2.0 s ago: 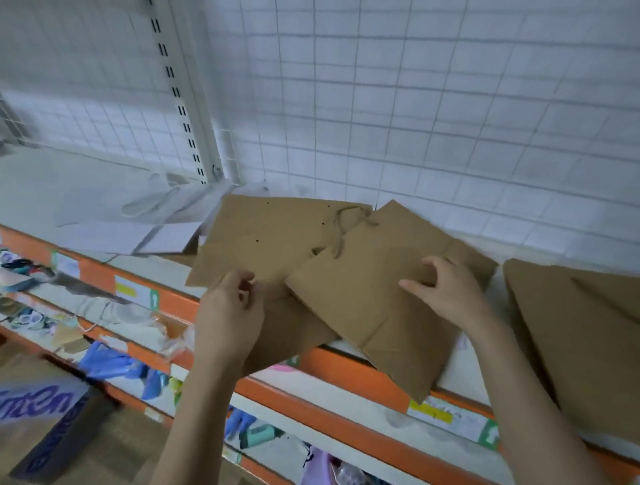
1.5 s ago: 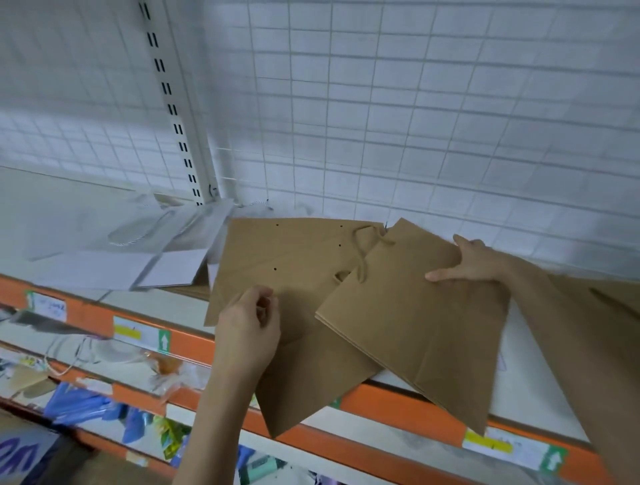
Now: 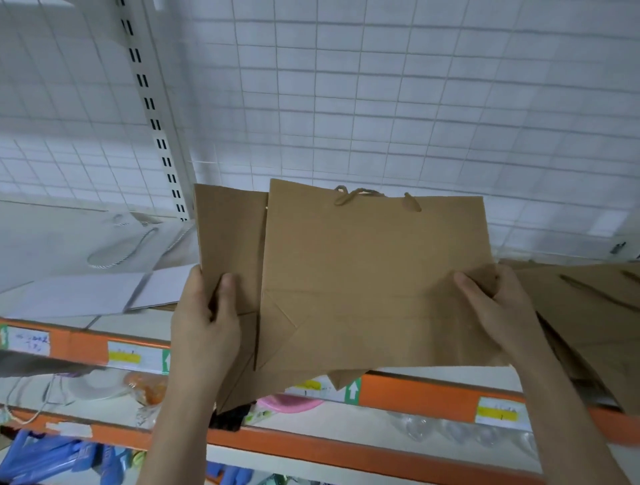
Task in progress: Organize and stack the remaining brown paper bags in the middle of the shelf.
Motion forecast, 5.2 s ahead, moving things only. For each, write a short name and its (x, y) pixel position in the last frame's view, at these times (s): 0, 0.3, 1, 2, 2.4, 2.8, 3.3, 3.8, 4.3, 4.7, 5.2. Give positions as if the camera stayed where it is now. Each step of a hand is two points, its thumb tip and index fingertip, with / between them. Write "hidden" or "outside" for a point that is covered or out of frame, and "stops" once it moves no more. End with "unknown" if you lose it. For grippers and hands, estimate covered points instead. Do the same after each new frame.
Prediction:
brown paper bag with rope handles: (378, 280) (438, 282) outside (611, 317) (594, 311) (597, 307) (597, 307) (597, 307) (597, 307) (597, 307) hidden
flat brown paper bag: (238, 275) (293, 247) (523, 278) (615, 386) (603, 371) hidden hidden hidden hidden hidden hidden
brown paper bag with punched holes: (241, 271) (241, 271) (241, 271) (241, 271) (241, 271) (241, 271) (304, 280) (315, 289) (296, 276) (341, 235) (480, 254)
flat brown paper bag: hidden hidden (393, 313) (393, 313) (393, 313) (393, 313) (393, 313) (393, 313) (387, 316) (414, 309) outside
left hand: (228, 271)/(233, 273) (295, 253)/(298, 242) (553, 288)/(539, 284) (562, 300)/(556, 306) (543, 295)/(519, 283) (425, 297)/(419, 295) (261, 288)/(225, 284) (258, 294)/(221, 278) (226, 270)/(212, 236) (264, 246)/(254, 216) (421, 250)/(404, 222)
right hand: (455, 272)/(468, 266) (536, 278)/(551, 285) outside outside outside (517, 300)/(520, 290) (386, 294)/(390, 289) (408, 262)/(414, 258) (404, 269)/(431, 276) (487, 237)/(489, 250) outside

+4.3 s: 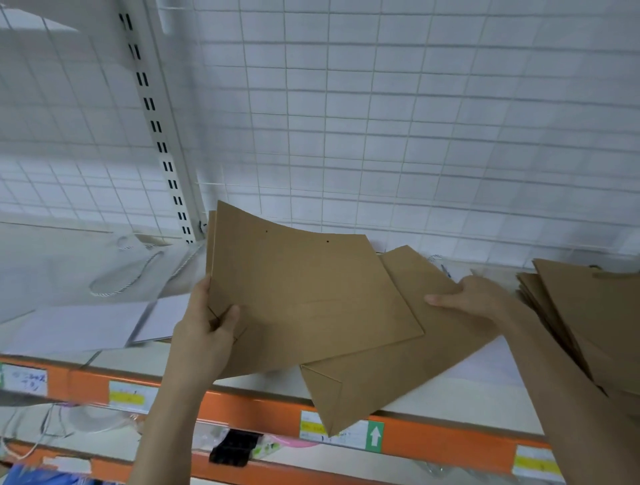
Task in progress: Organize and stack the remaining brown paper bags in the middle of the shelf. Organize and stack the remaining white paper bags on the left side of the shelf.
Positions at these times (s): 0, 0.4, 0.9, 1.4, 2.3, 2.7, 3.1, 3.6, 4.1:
brown paper bag with punched holes: (305, 298) (352, 256) (511, 278) (622, 317) outside stops
flat brown paper bag: (405, 345) (439, 344) outside outside outside hidden hidden hidden hidden
translucent white gift bag: (490, 360) (490, 360) (490, 360) (490, 360) (490, 360) (490, 360) (490, 360) (450, 312) (497, 318)
translucent white gift bag: hidden hidden hidden hidden hidden (369, 293) (369, 293) (369, 293) (402, 305)
left hand: (235, 303)/(221, 266) (275, 277)/(265, 244) (444, 280)/(425, 249) (630, 307)/(625, 279) (556, 321)/(520, 307) (356, 310)/(347, 305) (305, 297)/(302, 295) (342, 279)/(339, 276) (405, 280)/(395, 263)
right hand: (422, 294)/(450, 301) (516, 266)/(518, 279) outside outside outside (475, 316)/(467, 305) (436, 320)/(468, 312) (470, 316)/(495, 315) (546, 328)/(559, 327)

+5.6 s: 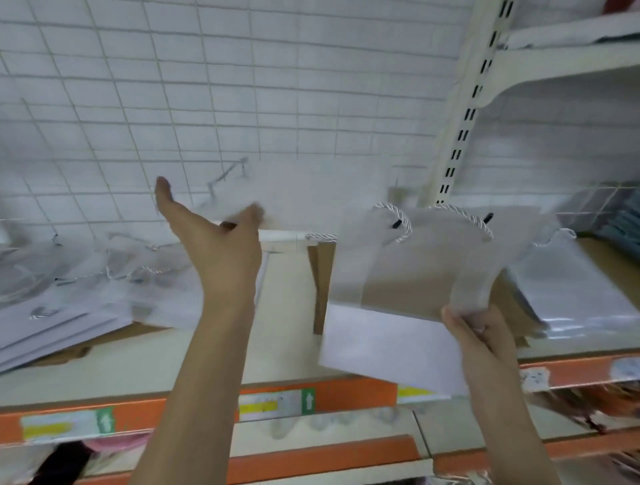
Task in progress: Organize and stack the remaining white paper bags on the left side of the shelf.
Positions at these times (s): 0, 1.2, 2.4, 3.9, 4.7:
translucent white gift bag: (415, 300) (511, 296) (575, 273) hidden hidden
translucent white gift bag: (295, 200) (384, 224) (454, 253) (527, 260) (527, 260)
left hand: (257, 204)/(166, 175) (360, 239)/(333, 221) (454, 231)/(455, 224) (457, 275)/(450, 277) (70, 374)/(79, 375)
right hand: (442, 312)/(448, 314) (560, 303)/(572, 299) (623, 266)/(616, 264) (529, 278)/(525, 277) (217, 313)/(217, 306)

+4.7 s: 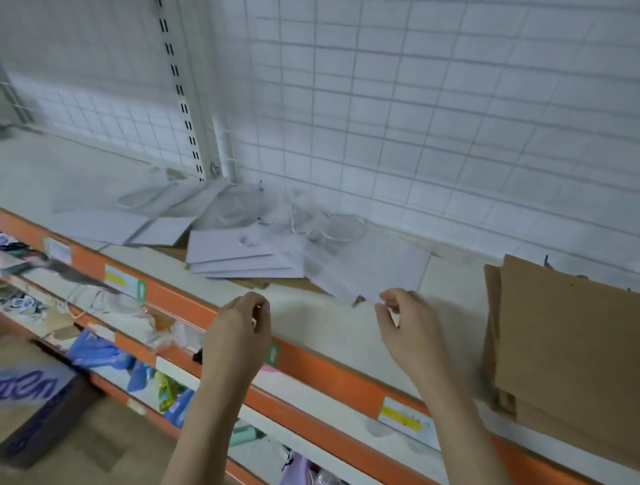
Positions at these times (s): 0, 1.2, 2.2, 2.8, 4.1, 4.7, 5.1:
translucent white gift bag: (370, 262) (369, 281) (430, 309) hidden hidden hidden hidden
translucent white gift bag: (300, 245) (282, 233) (302, 261) (392, 293) (326, 267) stops
left hand: (260, 303)/(263, 306) (269, 237)/(264, 242) (259, 206)/(262, 189) (352, 227)/(357, 230) (141, 205)/(146, 210) (119, 208)/(125, 209) (96, 184)/(102, 186)
right hand: (380, 301)/(380, 294) (391, 249)/(407, 252) (450, 290)/(484, 289) (468, 299)/(464, 294) (230, 219)/(239, 220) (189, 207)/(192, 216) (149, 195)/(166, 207)

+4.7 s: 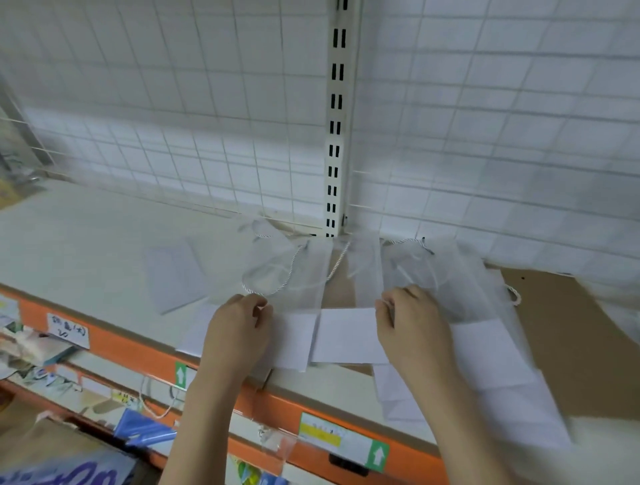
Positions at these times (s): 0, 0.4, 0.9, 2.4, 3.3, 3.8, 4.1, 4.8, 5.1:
translucent white gift bag: (200, 265) (200, 265) (219, 272) (470, 332) (613, 377) outside outside stops
translucent white gift bag: (270, 310) (270, 310) (260, 306) (639, 438) outside outside hidden hidden hidden
translucent white gift bag: (348, 305) (348, 305) (348, 305) (348, 305) (348, 305) (348, 305) (348, 305) (348, 305) (333, 300)
left hand: (263, 301)/(264, 297) (216, 265)/(218, 264) (205, 260)/(186, 226) (408, 311)/(427, 320) (592, 351)/(570, 338) outside outside (338, 309)/(308, 303) (330, 308)/(277, 304)
right hand: (384, 298)/(385, 309) (312, 282)/(330, 292) (274, 301)/(336, 288) outside outside outside outside (518, 347)/(506, 330) (465, 332)/(460, 312)

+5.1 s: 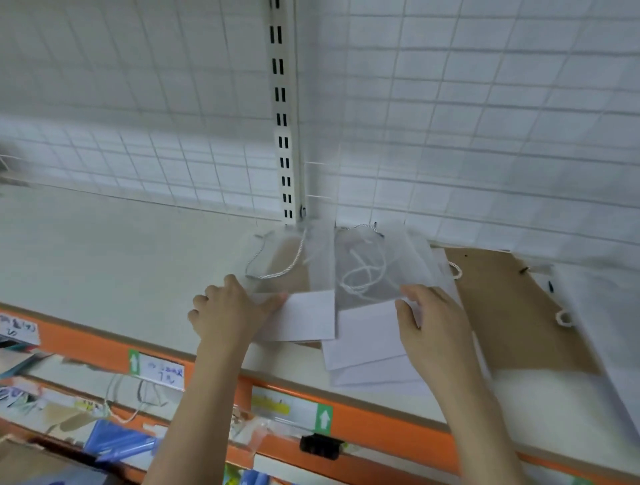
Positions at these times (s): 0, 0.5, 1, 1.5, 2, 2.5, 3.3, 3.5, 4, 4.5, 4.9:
translucent white gift bag: (290, 285) (289, 292) (287, 290) (437, 292) (570, 335) outside outside stops
translucent white gift bag: (380, 300) (390, 297) (392, 296) (577, 326) outside outside hidden hidden hidden hidden hidden
translucent white gift bag: (380, 372) (380, 372) (380, 372) (380, 372) (380, 372) (380, 372) (380, 372) (380, 372) (395, 314) (344, 290) (336, 281)
translucent white gift bag: hidden hidden hidden hidden hidden (476, 303) (476, 303) (476, 303) (476, 303) (476, 303) (430, 322)
left hand: (284, 290)/(234, 290) (264, 289)/(221, 272) (248, 271)/(238, 268) (381, 270)/(379, 269) (518, 309)/(525, 316) (597, 335)/(614, 342) outside/(599, 328) (537, 331)/(516, 318) (387, 326)/(320, 311) (304, 291)/(296, 273) (292, 285)/(287, 265)
right hand: (403, 300)/(401, 284) (397, 293)/(438, 281) (400, 290)/(436, 288) (625, 314)/outside outside outside outside outside (527, 318)/(530, 305) (450, 328)/(477, 330) (423, 335)/(470, 328)

